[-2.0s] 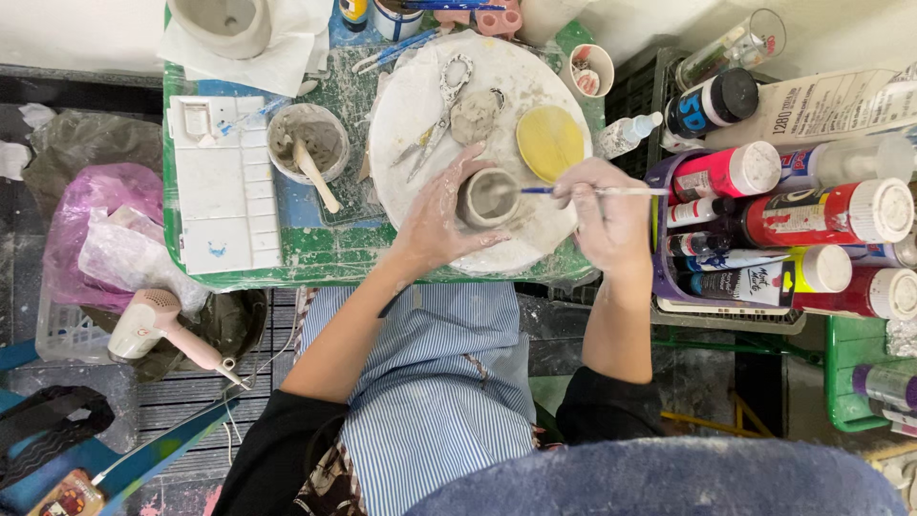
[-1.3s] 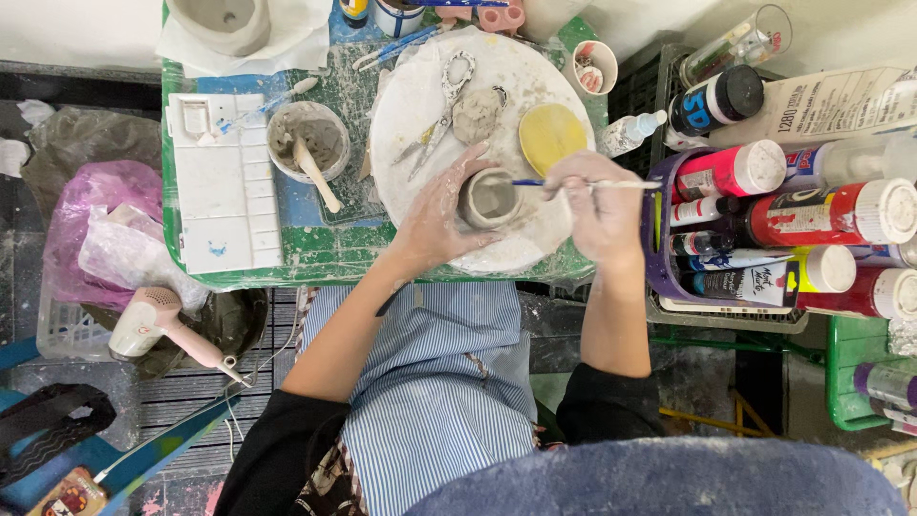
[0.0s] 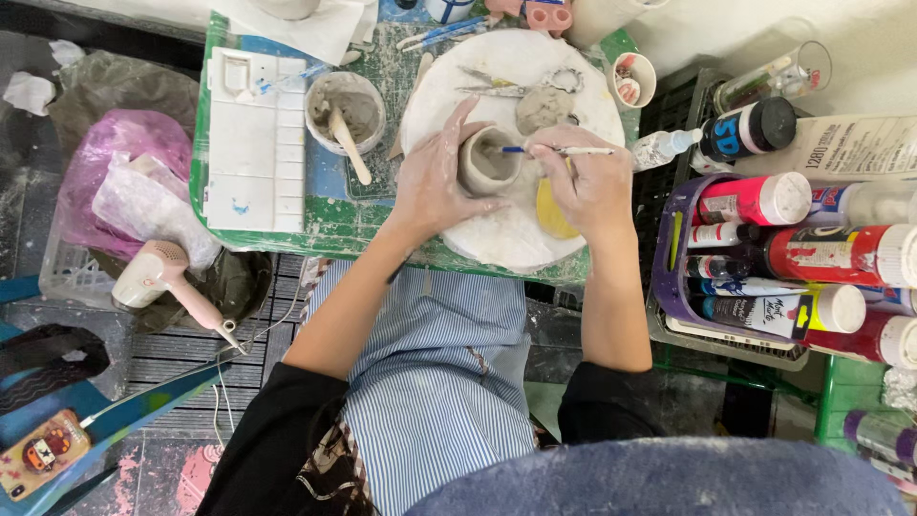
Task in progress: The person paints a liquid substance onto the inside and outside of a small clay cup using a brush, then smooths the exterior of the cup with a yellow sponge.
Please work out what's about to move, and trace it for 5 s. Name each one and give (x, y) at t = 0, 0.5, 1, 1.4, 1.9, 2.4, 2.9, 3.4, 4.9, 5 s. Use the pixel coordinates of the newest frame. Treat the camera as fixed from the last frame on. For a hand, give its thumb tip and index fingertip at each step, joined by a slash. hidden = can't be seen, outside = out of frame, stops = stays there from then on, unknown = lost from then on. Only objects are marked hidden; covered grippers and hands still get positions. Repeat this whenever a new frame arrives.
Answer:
blue and white paintbrush: (556, 151) (574, 128) (533, 133) (541, 122) (572, 99) (558, 98) (558, 88) (572, 64) (542, 78) (552, 71)
small clay cup: (491, 159) (488, 157) (487, 160) (488, 159) (486, 151) (487, 130) (496, 103) stops
left hand: (506, 209)/(470, 97) (492, 201)/(484, 111) (493, 204)/(489, 121) (494, 203)/(487, 120) (493, 200)/(480, 93) (495, 184)/(465, 58) (507, 154)/(481, 39) (507, 149)/(485, 48) stops
right hand: (546, 153)/(542, 149) (564, 120)/(552, 125) (522, 137)/(520, 134) (527, 124)/(523, 120) (564, 92)/(549, 105) (539, 102)/(533, 104) (543, 89)/(538, 87) (561, 57)/(558, 69) (533, 86)/(525, 86) (544, 71)/(536, 71)

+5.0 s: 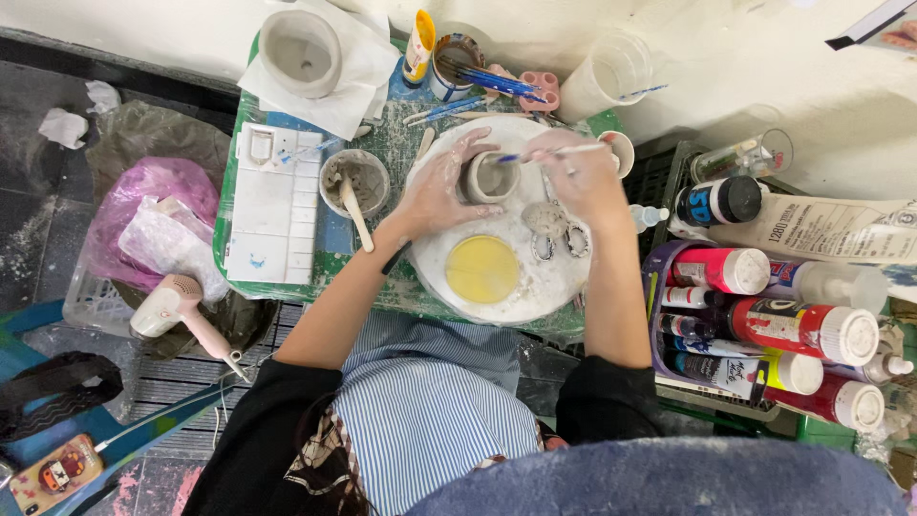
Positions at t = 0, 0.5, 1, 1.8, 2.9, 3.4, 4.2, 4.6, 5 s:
blue and white paintbrush: (545, 155) (604, 144) (611, 164) (631, 156) (671, 197) (654, 187) (678, 180) (696, 187) (695, 189)
small clay cup: (491, 176) (527, 169) (527, 169) (545, 174) (570, 195) (575, 208) stops
left hand: (499, 216)/(488, 130) (456, 152)/(471, 126) (469, 115)/(483, 117) (516, 117)/(530, 146) (540, 163)/(548, 142) (495, 208)/(492, 158) (495, 201)/(489, 151) (487, 190)/(485, 144) (485, 167)/(485, 131)
right hand: (538, 155)/(530, 154) (592, 140)/(580, 143) (578, 165)/(572, 169) (585, 152)/(582, 151) (597, 193)/(600, 191) (605, 178)/(598, 179) (618, 176)/(614, 176) (648, 179)/(638, 180) (640, 180)/(637, 176)

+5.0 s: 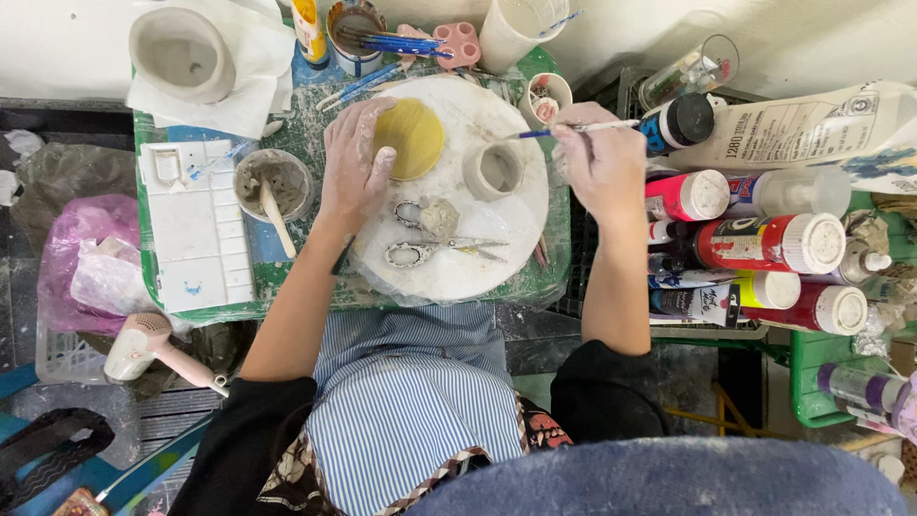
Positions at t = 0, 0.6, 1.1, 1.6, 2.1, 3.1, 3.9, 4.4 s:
blue and white paintbrush: (566, 130) (532, 149) (606, 172) (481, 222) (450, 213) (466, 273) stops
lump of grey clay: (438, 218) (438, 218) (438, 218) (432, 218) (418, 226) (429, 221) hidden hidden
left hand: (393, 145)/(388, 103) (389, 143)/(386, 102) (399, 142)/(390, 105) (406, 218)/(411, 185) (429, 242)/(420, 202) (451, 268)/(435, 194) (493, 223)/(496, 200) (487, 241)/(494, 230)
right hand: (560, 124)/(557, 121) (525, 153)/(526, 148) (632, 167)/(628, 163) (477, 241)/(479, 232) (458, 237)/(451, 211) (554, 228)/(557, 221) (521, 220)/(521, 209) (507, 234)/(508, 222)

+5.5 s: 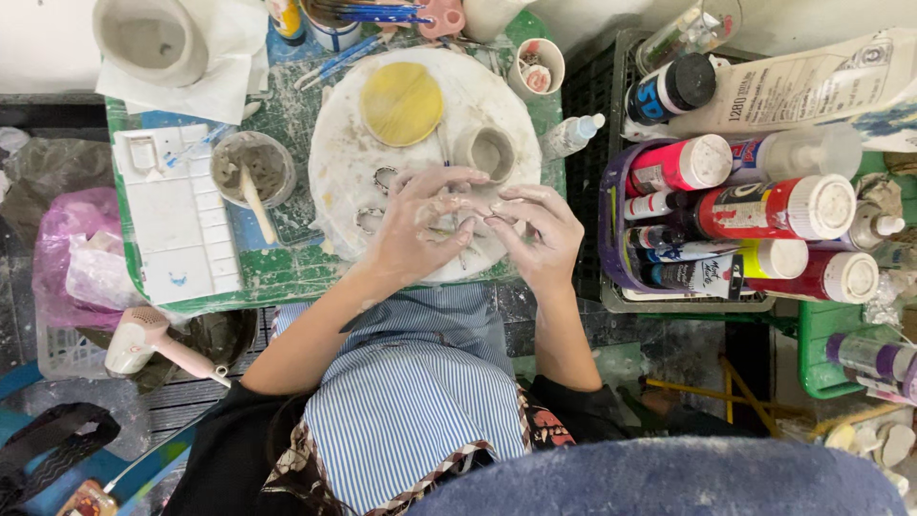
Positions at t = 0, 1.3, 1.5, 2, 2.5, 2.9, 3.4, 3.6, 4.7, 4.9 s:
left hand: (471, 229)/(479, 204) (491, 202)/(493, 185) (493, 201)/(493, 186) (493, 198)/(492, 185) (498, 188)/(495, 179) (504, 182)/(498, 172) (504, 191)/(498, 161) (506, 180)/(501, 164) (499, 198)/(491, 179) (500, 189)/(495, 178)
right hand: (490, 220)/(503, 206) (513, 196)/(519, 183) (509, 192)/(515, 178) (507, 186)/(518, 179) (529, 184)/(527, 173) (532, 183)/(531, 167) (535, 183)/(533, 165) (525, 180)/(526, 164) (528, 184)/(526, 160) (530, 180)/(535, 154)

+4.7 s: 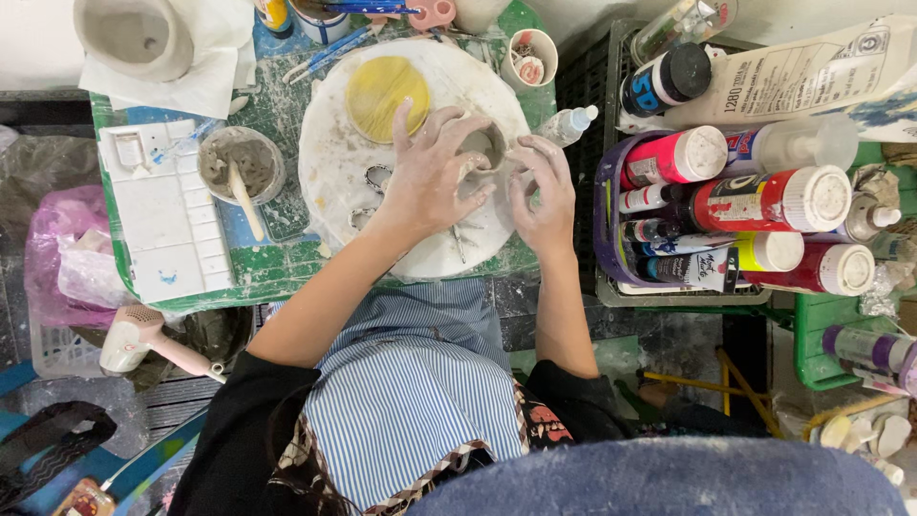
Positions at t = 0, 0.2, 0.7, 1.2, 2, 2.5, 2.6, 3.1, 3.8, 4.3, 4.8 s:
blue and white paintbrush: (457, 241) (457, 241) (457, 241) (457, 241) (457, 241) (457, 241) (442, 190) (500, 144) outside (559, 163) (572, 163)
left hand: (487, 193)/(478, 174) (488, 184)/(482, 173) (477, 199)/(468, 159) (435, 202)/(430, 171) (421, 218)/(405, 160) (412, 220)/(402, 173) (413, 218)/(403, 171) (415, 224)/(397, 169) (420, 216)/(400, 161) stops
right hand: (516, 178)/(513, 154) (519, 174)/(523, 147) (512, 183)/(516, 154) (502, 206)/(500, 175) (499, 213)/(485, 179) (479, 208)/(486, 192) (454, 209)/(468, 201) (533, 175)/(526, 157) outside (602, 156)/(586, 158) (608, 161)/(594, 161)

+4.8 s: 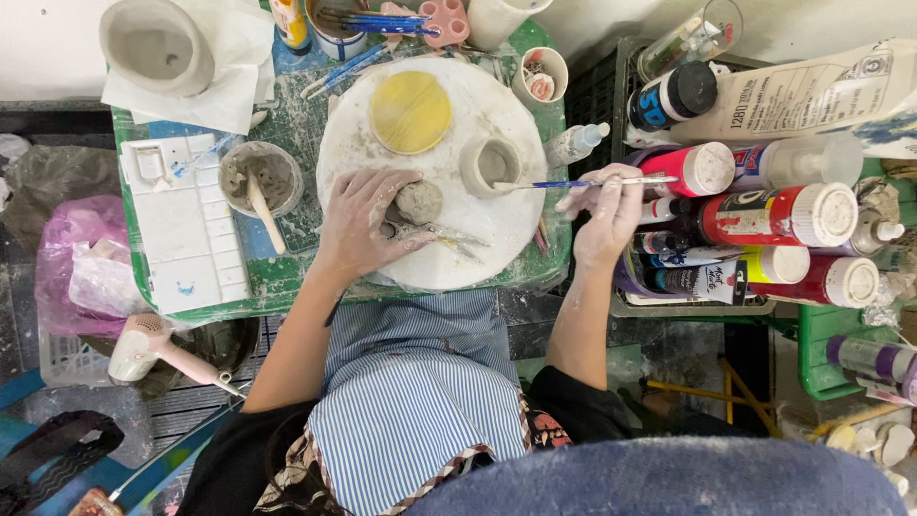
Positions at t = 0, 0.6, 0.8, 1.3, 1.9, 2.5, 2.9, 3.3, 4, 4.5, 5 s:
blue and white paintbrush: (585, 183) (589, 205) (591, 210) (626, 205) (562, 200) (545, 155) (570, 157) (542, 166) (520, 202) (503, 207) (505, 197)
small clay cup: (491, 166) (491, 166) (491, 166) (491, 166) (492, 175) (495, 178) (494, 186) (483, 201) stops
lump of grey clay: (418, 202) (418, 203) (419, 203) (417, 200) hidden hidden hidden hidden (412, 162) stops
left hand: (432, 238)/(414, 175) (430, 241)/(415, 177) (431, 240)/(415, 176) (429, 238)/(412, 171) (489, 222)/(486, 194) (493, 215)/(480, 112) (482, 226)/(477, 123) (457, 221)/(442, 162) (440, 227)/(412, 149) (431, 224)/(399, 140) (431, 223)/(396, 139)
right hand: (616, 179)/(602, 178) (615, 200)/(600, 200) (614, 212)/(600, 208) (659, 211)/(648, 204) (561, 212)/(548, 197) (559, 152)/(540, 151) (588, 141)/(570, 150) (537, 166)/(537, 162) (510, 202)/(519, 195) (497, 209)/(509, 202) (510, 189)/(514, 190)

